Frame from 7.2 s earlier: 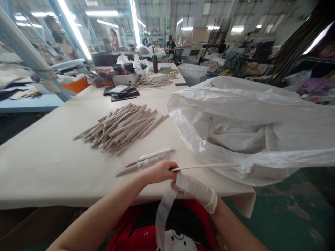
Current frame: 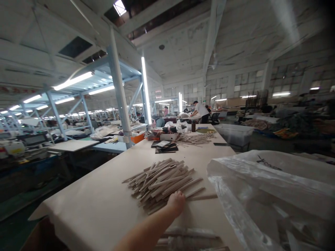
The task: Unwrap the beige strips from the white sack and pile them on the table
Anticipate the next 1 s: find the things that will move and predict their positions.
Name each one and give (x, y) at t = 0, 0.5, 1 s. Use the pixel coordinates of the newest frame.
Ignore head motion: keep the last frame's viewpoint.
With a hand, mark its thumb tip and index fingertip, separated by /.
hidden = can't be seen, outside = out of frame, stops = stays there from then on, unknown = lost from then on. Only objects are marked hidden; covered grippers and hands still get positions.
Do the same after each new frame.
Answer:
beige strip: (196, 198) (192, 208) (188, 220)
beige strip: (188, 196) (185, 208) (176, 217)
left hand: (181, 203)/(183, 201) (188, 216)/(186, 209) (188, 222)/(182, 228)

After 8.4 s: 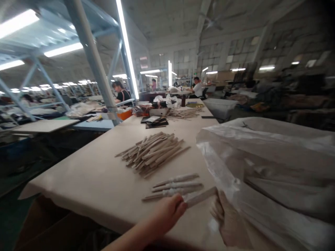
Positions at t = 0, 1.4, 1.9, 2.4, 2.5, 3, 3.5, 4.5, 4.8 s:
clear plastic sleeves: (213, 223) (210, 213) (214, 218) (212, 223) (210, 226) (222, 231) (226, 228) (220, 200) (208, 214)
beige strip: hidden hidden hidden hidden hidden hidden (173, 146) (192, 203) (196, 197)
beige strip: hidden hidden hidden hidden hidden hidden (174, 143) (191, 191) (193, 189)
beige strip: hidden hidden hidden hidden hidden hidden (175, 142) (192, 189) (195, 187)
left hand: (189, 206)/(188, 212) (206, 211)/(205, 215) (211, 200)/(209, 205) (211, 195)/(206, 196) (210, 192)/(205, 194) (177, 161)/(174, 159) (169, 153)/(168, 154) (194, 205)/(186, 207) (194, 202)/(190, 205)
right hand: (212, 196)/(211, 213) (217, 195)/(210, 193) (215, 196)/(209, 196) (209, 200)/(205, 202) (206, 202)/(203, 205) (230, 196)/(229, 213) (232, 196)/(232, 208) (223, 181)/(224, 194) (202, 191)/(204, 205)

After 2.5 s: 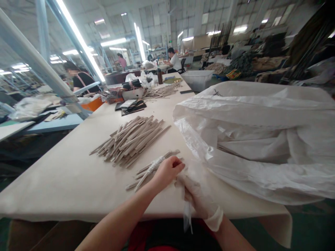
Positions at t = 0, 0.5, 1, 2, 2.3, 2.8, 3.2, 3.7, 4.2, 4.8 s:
clear plastic sleeves: (186, 197) (194, 201) (199, 195) (193, 172) (183, 188) (188, 194) (181, 196) (185, 200) (181, 197) (188, 190)
beige strip: hidden hidden (147, 130) (167, 184) (171, 176) (162, 181) (164, 186) (162, 187) (167, 188) (165, 176)
beige strip: hidden hidden (148, 127) (165, 173) (169, 170) (155, 173) (161, 179) (160, 179) (167, 183) (164, 157)
beige strip: hidden hidden (149, 125) (166, 171) (170, 167) (156, 170) (162, 177) (161, 177) (168, 181) (165, 156)
left hand: (185, 167)/(182, 169) (155, 145)/(153, 143) (144, 139)/(143, 139) (168, 185)/(163, 188) (170, 181)/(167, 185) (158, 186)/(152, 191) (154, 191)/(148, 197) (157, 193)/(151, 199) (162, 193)/(159, 199) (163, 166)/(159, 171)
right hand: (181, 178)/(179, 180) (200, 167)/(200, 182) (202, 166)/(203, 175) (194, 155)/(197, 166) (177, 169)/(180, 180) (184, 169)/(179, 178) (183, 171)/(187, 183) (185, 173)/(183, 187) (183, 172)/(182, 180) (188, 171)/(185, 168)

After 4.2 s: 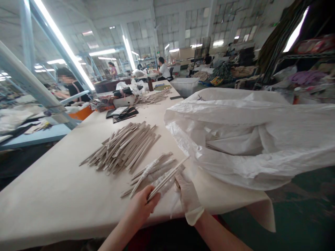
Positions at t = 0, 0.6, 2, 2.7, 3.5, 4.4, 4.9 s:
clear plastic sleeves: (176, 195) (182, 188) (180, 206) (194, 184) (183, 204) (178, 199) (181, 186)
beige strip: (162, 188) (160, 177) hidden hidden hidden hidden hidden
beige strip: (162, 184) (158, 159) (172, 160) (160, 165) (163, 188) (157, 190) (158, 176)
beige strip: (163, 182) (159, 158) (173, 158) (161, 163) (162, 180) (159, 185) (152, 164)
left hand: (158, 194)/(155, 200) (157, 167)/(154, 174) (172, 169)/(169, 174) (159, 175)/(161, 184) (167, 189)/(164, 197) (156, 199)/(150, 207) (151, 174)/(149, 182)
right hand: (176, 171)/(176, 179) (181, 170)/(178, 168) (169, 187)/(174, 193) (193, 158)/(194, 165) (172, 176)/(178, 187) (175, 171)/(174, 186) (180, 169)/(176, 167)

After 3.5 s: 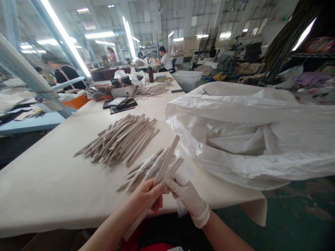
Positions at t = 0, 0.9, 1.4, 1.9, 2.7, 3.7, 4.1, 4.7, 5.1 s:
clear plastic sleeves: (181, 202) (175, 197) (179, 183) (178, 180) (175, 176) (178, 182) (183, 184) (184, 188) (173, 188)
beige strip: (161, 185) (154, 186) (156, 172) hidden hidden hidden hidden hidden hidden
beige strip: (160, 177) (156, 181) (150, 159) (176, 173) (145, 174) (138, 185) (144, 178) (140, 184) (154, 178)
left hand: (165, 186)/(161, 194) (152, 195)/(147, 203) (148, 169)/(146, 177) (173, 183)/(170, 182) (132, 186)/(135, 188) (129, 193)/(132, 188) (131, 188)/(133, 183) (126, 196)/(128, 190) (145, 190)/(145, 184)
right hand: (171, 173)/(176, 184) (174, 168)/(172, 182) (179, 166)/(174, 163) unknown

